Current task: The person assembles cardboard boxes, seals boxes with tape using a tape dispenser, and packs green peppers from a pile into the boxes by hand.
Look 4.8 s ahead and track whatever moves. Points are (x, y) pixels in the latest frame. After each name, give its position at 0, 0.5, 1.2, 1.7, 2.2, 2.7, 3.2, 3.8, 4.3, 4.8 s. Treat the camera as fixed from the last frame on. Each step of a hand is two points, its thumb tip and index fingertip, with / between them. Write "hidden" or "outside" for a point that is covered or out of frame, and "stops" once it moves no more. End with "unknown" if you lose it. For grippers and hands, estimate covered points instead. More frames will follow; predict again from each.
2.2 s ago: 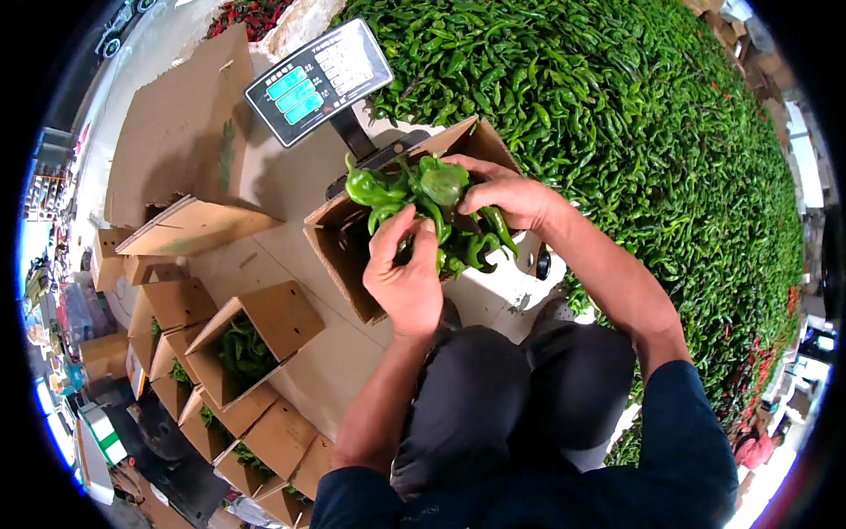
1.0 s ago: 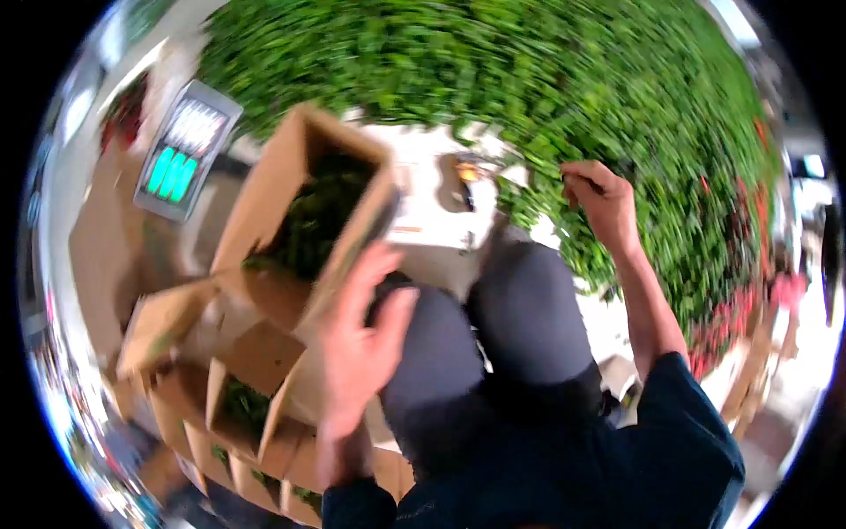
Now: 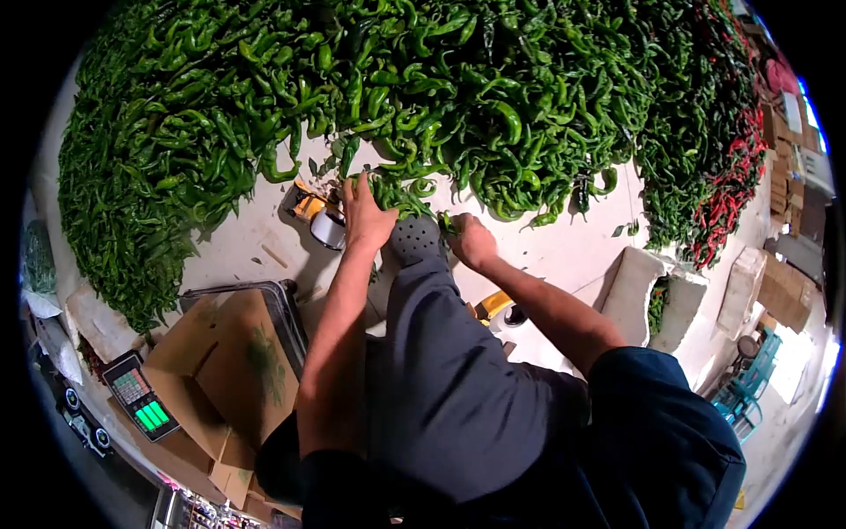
bunch of green peppers: (400, 196) (390, 186) (394, 173) (393, 135) (380, 109) (392, 102) (403, 109) (90, 455) (201, 462) (179, 425)
left hand: (394, 210)/(361, 171) (401, 209)/(356, 180) (412, 204)/(394, 181) (394, 131)/(360, 132) (342, 98)/(366, 120) (402, 122)/(396, 127) (416, 138)/(413, 140) (130, 409)/(93, 353) (224, 458)/(204, 442) (205, 456)/(194, 435)
right hand: (450, 238)/(461, 220) (424, 212)/(431, 193) (405, 188)/(425, 180) (410, 129)/(438, 124) (412, 96)/(435, 122) (413, 134)/(433, 121) (430, 156)/(428, 131) (152, 409)/(77, 375) (205, 425)/(187, 422) (373, 182)/(394, 163)

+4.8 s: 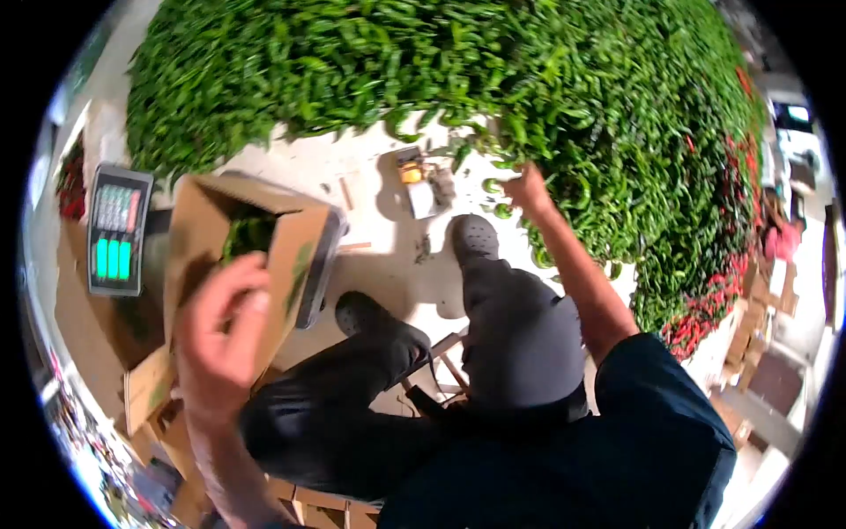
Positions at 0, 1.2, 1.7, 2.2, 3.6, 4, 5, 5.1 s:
bunch of green peppers: hidden (524, 132) (521, 131) (528, 127) (119, 293) hidden hidden hidden
left hand: (255, 298)/(254, 266) (477, 152)/(467, 137) (517, 150)/(500, 132) (532, 123)/(513, 128) (217, 311)/(129, 265) (239, 311)/(218, 287) (344, 269)/(330, 237) (377, 267)/(357, 230)
right hand: (497, 179)/(510, 177) (535, 161)/(544, 143) (518, 156)/(531, 128) (519, 139)/(543, 126) (220, 282)/(123, 277) (260, 253)/(231, 236) (544, 127)/(544, 136) (565, 149)/(561, 156)

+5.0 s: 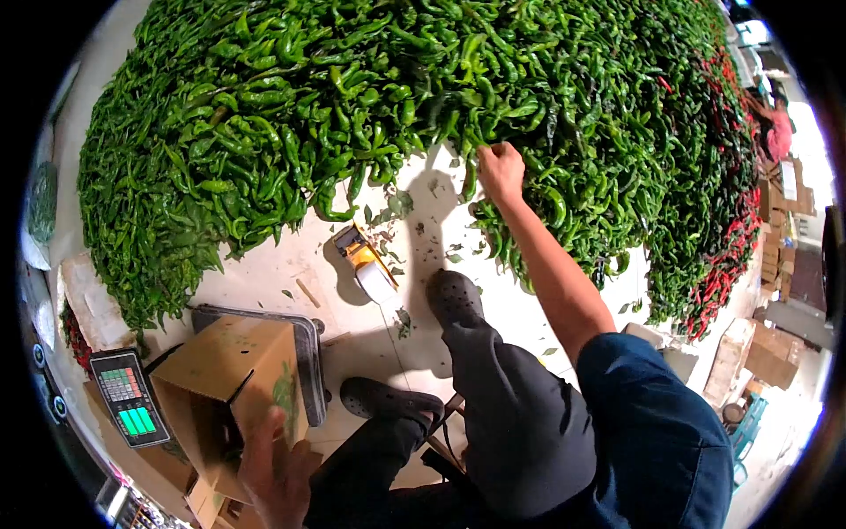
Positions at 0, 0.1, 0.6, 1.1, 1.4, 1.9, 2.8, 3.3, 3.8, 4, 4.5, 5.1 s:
bunch of green peppers: hidden hidden hidden hidden (345, 168) (345, 168) (373, 188) (365, 182) (378, 183) (360, 178) (146, 460) (223, 420)
left hand: (291, 441)/(270, 413) (311, 444)/(284, 411) (390, 429)/(383, 393) (393, 302)/(367, 276) (301, 211)/(300, 215) (273, 178)/(297, 187) (372, 200)/(360, 193) (316, 163)/(340, 167) (367, 201)/(356, 184) (351, 213)/(329, 184) outside/(135, 473) (185, 472)/(182, 462)
right hand: (484, 146)/(489, 154) (515, 170)/(514, 177) (677, 334)/(671, 334) (580, 313)/(588, 290) (395, 161)/(419, 139) (370, 126)/(379, 137) (394, 174)/(400, 161) (366, 141)/(374, 159) (384, 178)/(378, 153) (363, 175)/(349, 140) (156, 501)/(102, 455) (162, 335)/(172, 321)

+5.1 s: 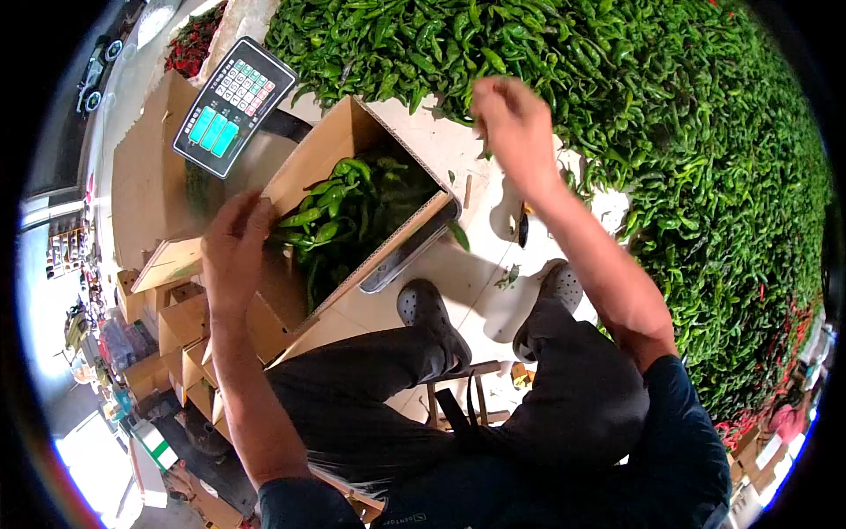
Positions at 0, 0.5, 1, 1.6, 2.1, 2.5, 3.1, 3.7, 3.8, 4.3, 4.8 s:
bunch of green peppers: hidden hidden hidden hidden hidden hidden (528, 115) (524, 116) (527, 116) (563, 123) (569, 120)
small green pepper: (459, 235) (459, 235) (482, 233) hidden hidden hidden hidden hidden hidden hidden hidden
left hand: (263, 204)/(260, 195) (472, 308)/(464, 291) (485, 238)/(482, 225) (515, 142)/(515, 130) (553, 164)/(527, 151) (540, 148)/(534, 145) (522, 134)/(513, 117) (521, 128)/(508, 111) (527, 128)/(512, 112) (561, 119)/(538, 109) (562, 108)/(551, 113)
right hand: (477, 90)/(472, 93) (591, 226)/(592, 230) (566, 201)/(584, 195) (558, 181)/(570, 181) (573, 216)/(576, 214) (569, 233)/(570, 221) (593, 183)/(602, 170) (586, 175)/(591, 165) (586, 170)/(590, 162) (583, 141)/(610, 128) (572, 123)/(601, 109)

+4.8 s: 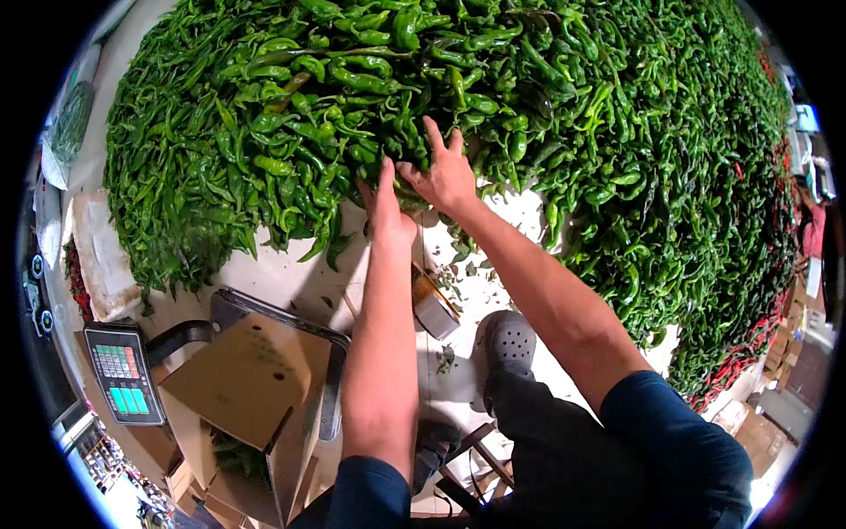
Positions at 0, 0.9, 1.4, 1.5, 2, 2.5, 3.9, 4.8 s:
bunch of green peppers: (403, 159) (415, 183) (376, 240) (320, 275) outside (238, 462) (238, 462) hidden
left hand: (380, 159)/(382, 161) (420, 203)/(383, 188) (380, 288)/(295, 248) (325, 354)/(231, 302) unknown
right hand: (402, 170)/(430, 119) (436, 209)/(432, 151) (402, 275)/(356, 214) (353, 356)/(294, 278) unknown

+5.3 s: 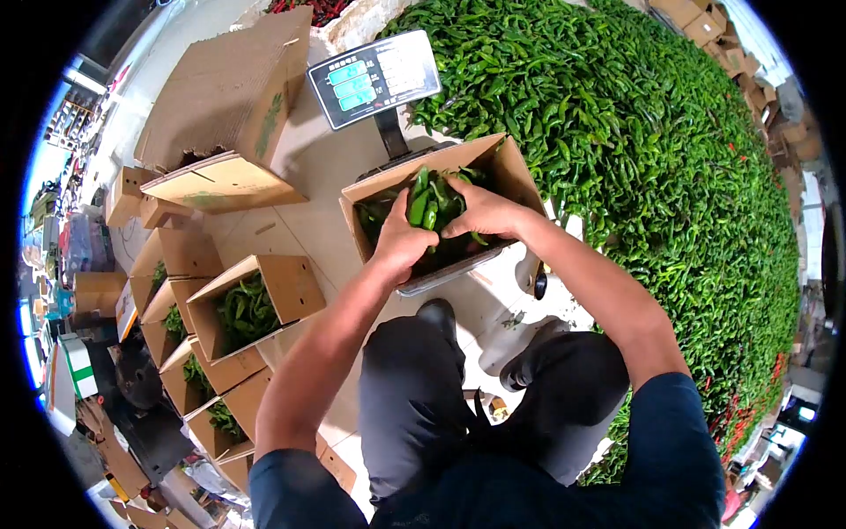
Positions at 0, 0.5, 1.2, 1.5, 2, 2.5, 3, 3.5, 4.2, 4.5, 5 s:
bunch of green peppers: (435, 201) (446, 190) (497, 173) (550, 150) (630, 232) (623, 212) hidden hidden hidden hidden hidden
left hand: (437, 239)/(412, 189) (463, 232)/(435, 162) (499, 219)/(472, 140) (543, 192)/(523, 105) (616, 250)/(620, 213) (623, 227)/(617, 195) (650, 223)/(646, 210) (576, 297)/(571, 276) (559, 298)/(554, 276) (565, 293)/(559, 271) (547, 294)/(549, 271)
right hand: (448, 242)/(443, 183) (466, 221)/(449, 154) (515, 210)/(504, 134) (564, 188)/(561, 105) (628, 250)/(637, 224) (618, 228)/(628, 223) (603, 257)/(612, 250) (586, 259)/(594, 255) (577, 254)/(582, 249) (586, 248)/(588, 243) (559, 301)/(562, 291)

